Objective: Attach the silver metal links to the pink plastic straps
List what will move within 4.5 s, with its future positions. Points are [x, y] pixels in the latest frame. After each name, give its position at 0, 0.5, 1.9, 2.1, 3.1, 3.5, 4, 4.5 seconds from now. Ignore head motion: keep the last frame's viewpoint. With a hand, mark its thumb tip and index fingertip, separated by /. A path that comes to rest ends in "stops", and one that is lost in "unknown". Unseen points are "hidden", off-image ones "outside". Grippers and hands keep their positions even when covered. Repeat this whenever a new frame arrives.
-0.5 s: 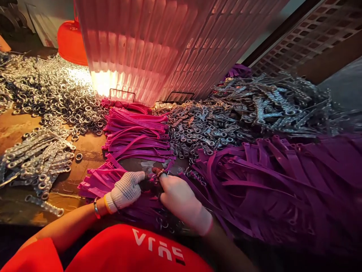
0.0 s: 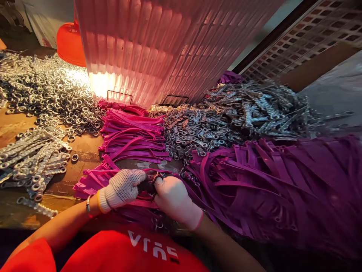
pink plastic strap: [129, 199] [135, 191] hidden hidden hidden hidden hidden hidden
left hand: [138, 185]/[144, 188] [136, 166]/[140, 173] [155, 187]/[157, 190] [165, 179]/[164, 184] unknown
right hand: [161, 187]/[158, 187] [183, 155]/[181, 154] [167, 200]/[163, 197] [173, 197]/[168, 196] [193, 184]/[183, 173] [179, 186]/[171, 183] [175, 188]/[168, 188] [173, 187]/[165, 184]

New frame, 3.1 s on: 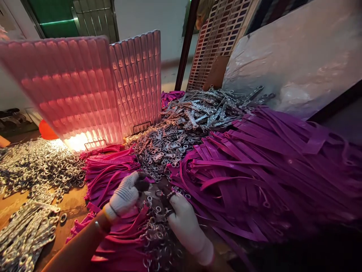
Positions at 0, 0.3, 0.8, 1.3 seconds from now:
right hand: [171, 208]/[158, 199] [155, 216]/[147, 216] [153, 219]/[148, 223] [154, 219]/[147, 219]

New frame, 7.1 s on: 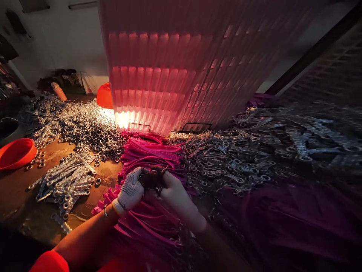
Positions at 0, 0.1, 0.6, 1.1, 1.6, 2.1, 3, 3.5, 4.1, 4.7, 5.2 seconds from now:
bunch of silver metal rings: [132, 174] [139, 180] [146, 196] [148, 207] [145, 195] [138, 194] [138, 195] hidden hidden hidden hidden
right hand: [155, 186]/[148, 170] [158, 183]/[153, 170] [166, 202]/[156, 191] [165, 211]/[164, 210] [185, 184]/[180, 181] [187, 185]/[181, 182] [179, 203]/[174, 197] [177, 213]/[169, 208] [192, 218]/[181, 211] [195, 225]/[182, 213] [216, 224]/[205, 207]

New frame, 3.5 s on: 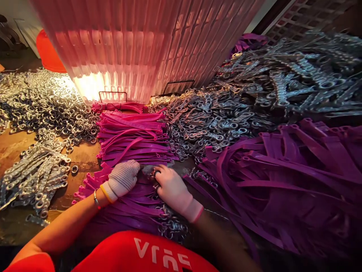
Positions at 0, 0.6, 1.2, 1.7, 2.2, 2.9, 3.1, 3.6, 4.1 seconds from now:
bunch of silver metal rings: hidden hidden hidden hidden hidden [134, 192] [134, 187] [134, 185] [133, 188]
pink plastic strap: [135, 162] [137, 163] hidden hidden hidden [117, 161] stops
left hand: [136, 172]/[141, 171] [135, 175]/[136, 179] [164, 164]/[165, 162] [163, 165]/[166, 165] unknown
right hand: [161, 183]/[153, 179] [174, 183]/[164, 179] [177, 188]/[165, 181] [195, 185]/[185, 172] [181, 182]/[166, 169] [162, 190]/[154, 188] [159, 189]/[155, 191] [160, 187]/[153, 187] [159, 190]/[151, 184]

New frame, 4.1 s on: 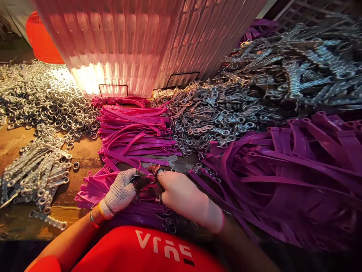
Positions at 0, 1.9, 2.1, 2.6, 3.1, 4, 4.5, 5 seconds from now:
bunch of silver metal rings: [136, 184] hidden [133, 158] [142, 174] [139, 182] [142, 190] [143, 182] [138, 150]
silver metal clasp link: hidden hidden hidden [177, 136] [165, 168] [157, 169] [158, 167] [180, 135]
left hand: [146, 179]/[144, 185] [135, 153]/[137, 153] [139, 147]/[139, 152] [142, 155]/[154, 162] [142, 166]/[150, 165] [151, 174]/[147, 182] [152, 172]/[151, 176] [146, 138]/[149, 139]
right hand: [163, 187]/[154, 181] [154, 164]/[152, 160] [162, 157]/[158, 155] [176, 145]/[173, 142] [151, 180]/[146, 167] [160, 180]/[159, 179] [155, 181]/[162, 181] [170, 143]/[162, 139]

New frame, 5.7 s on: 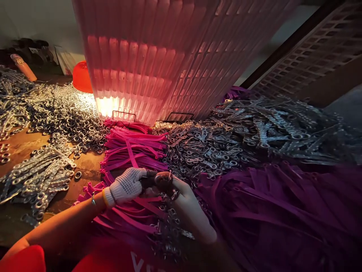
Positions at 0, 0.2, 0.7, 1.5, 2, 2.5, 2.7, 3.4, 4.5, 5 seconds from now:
bunch of silver metal rings: [135, 190] [133, 199] [129, 224] [135, 217] [132, 220] [130, 223] [132, 229] [109, 222] [133, 231] [129, 215]
pink plastic strap: hidden hidden [112, 186] [116, 187] [115, 186] [113, 185] [116, 186] [132, 200] hidden hidden
silver metal clasp link: [170, 176] [169, 194] [148, 203] [147, 203] [148, 203] [145, 200] [141, 210] [167, 204] hidden hidden
left hand: [155, 184]/[162, 179] [148, 184]/[150, 192] [142, 203]/[138, 214] [144, 211]/[140, 218] [135, 208]/[138, 214] [138, 207]/[138, 214] [134, 214]/[137, 219] [122, 204]/[127, 203] [154, 214]/[154, 219] [138, 197]/[144, 201]
right hand: [160, 185]/[152, 181] [161, 199]/[151, 190] [158, 218]/[148, 207] [156, 211]/[151, 205] [153, 208]/[147, 197] [152, 211]/[145, 195] [151, 215]/[151, 214] [168, 211]/[171, 211] [159, 217]/[148, 202] [153, 211]/[151, 198]

